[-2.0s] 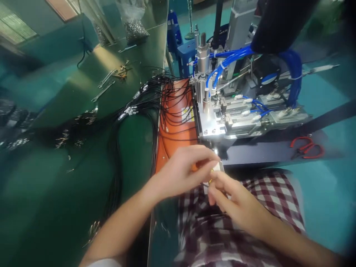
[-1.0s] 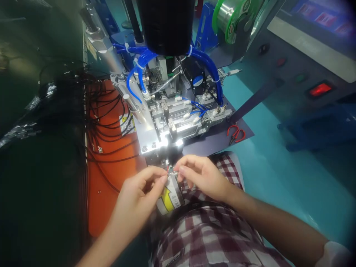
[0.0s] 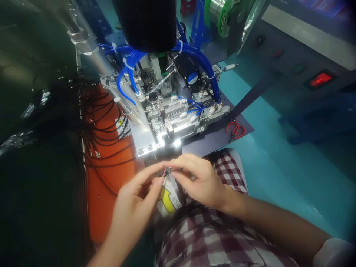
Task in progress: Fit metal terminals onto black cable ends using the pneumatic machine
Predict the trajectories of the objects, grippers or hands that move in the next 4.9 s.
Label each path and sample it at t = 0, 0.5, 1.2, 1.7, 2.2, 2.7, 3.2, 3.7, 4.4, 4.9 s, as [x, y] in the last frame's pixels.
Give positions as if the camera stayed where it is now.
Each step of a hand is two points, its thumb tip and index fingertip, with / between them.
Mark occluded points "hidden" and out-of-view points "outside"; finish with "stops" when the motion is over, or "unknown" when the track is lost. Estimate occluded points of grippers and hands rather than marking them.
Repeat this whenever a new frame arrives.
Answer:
black cable with stripped wire ends: [166, 172] [167, 176] [166, 183] [164, 181] stops
left hand: [166, 180]/[165, 168] [166, 181]/[163, 174] [168, 188]/[164, 194] [164, 180]/[163, 179] [165, 177]/[160, 185] stops
right hand: [175, 171]/[163, 170] [171, 175]/[172, 177] [167, 186]/[169, 185] [159, 186]/[170, 186] [169, 183]/[170, 191] [172, 178]/[162, 177] [171, 179]/[163, 177] [172, 176]/[167, 176] [171, 179]/[168, 180] [174, 181]/[167, 185]

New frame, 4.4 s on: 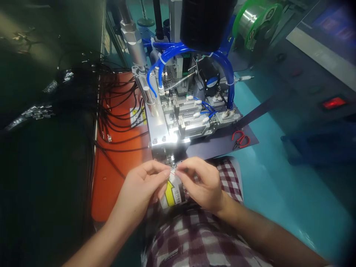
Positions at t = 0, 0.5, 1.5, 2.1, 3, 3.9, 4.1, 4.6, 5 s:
left hand: [174, 168]/[169, 176] [172, 169]/[168, 176] [173, 178]/[170, 184] [170, 170]/[165, 180] [170, 168]/[165, 176] [171, 173]/[166, 179] [172, 173]/[166, 177] [169, 172]/[166, 181] [172, 174]/[168, 183]
right hand: [179, 171]/[177, 171] [181, 174]/[175, 176] [177, 166]/[177, 171] [169, 170]/[174, 174] [169, 172]/[172, 174] [177, 171]/[174, 176] [176, 172]/[176, 177] [174, 169]/[175, 172] [173, 172]/[176, 178]

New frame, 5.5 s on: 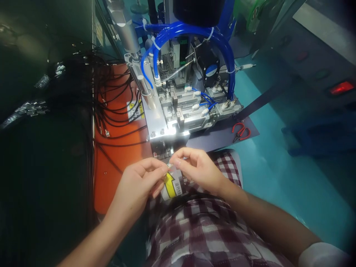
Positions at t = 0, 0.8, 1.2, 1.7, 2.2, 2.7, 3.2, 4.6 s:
right hand: [170, 163]/[173, 168] [175, 166]/[173, 169] [176, 169]/[173, 172] [174, 165]/[177, 168] [170, 168]/[175, 169] [173, 165]/[176, 169] [171, 165]/[174, 167] [166, 167]/[173, 167]

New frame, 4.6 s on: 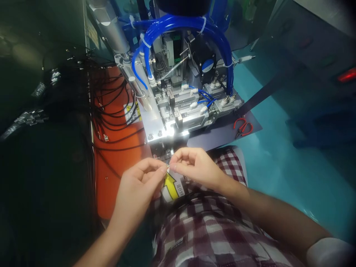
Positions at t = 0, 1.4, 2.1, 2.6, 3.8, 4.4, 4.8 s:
black cable with stripped wire ends: [167, 168] [168, 168] [168, 168] [168, 169] [171, 151] stops
left hand: [167, 165]/[164, 173] [168, 167]/[164, 176] [168, 166]/[164, 176] [168, 168]/[165, 177] [163, 158]/[168, 154] [163, 159]/[170, 155] [160, 160]/[170, 155]
right hand: [166, 169]/[173, 169] [168, 168]/[173, 170] [170, 170]/[174, 173] [170, 170]/[175, 171] [174, 150]/[177, 153] stops

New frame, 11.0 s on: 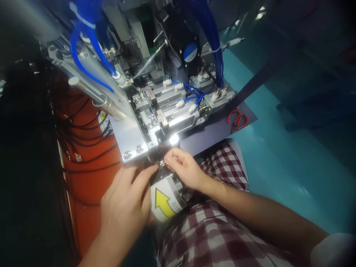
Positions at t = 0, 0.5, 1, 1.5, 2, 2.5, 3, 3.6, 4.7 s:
black cable with stripped wire ends: [160, 164] [160, 163] [160, 163] [161, 164] [142, 179] [122, 189] [124, 184] [127, 183] [120, 160]
left hand: [147, 177]/[153, 167] [149, 179]/[154, 167] [148, 179]/[154, 167] [147, 178]/[156, 168] [130, 190]/[139, 180] [86, 211]/[113, 197] [91, 209]/[112, 192] [112, 197]/[107, 185] [103, 174]/[96, 163]
right hand: [165, 155]/[170, 164] [165, 154]/[171, 166] [164, 157]/[168, 165] [164, 157]/[171, 165] [158, 162]/[170, 167] [157, 164]/[170, 167] [184, 156]/[189, 164] [208, 173]/[211, 178] [210, 178]/[217, 180]

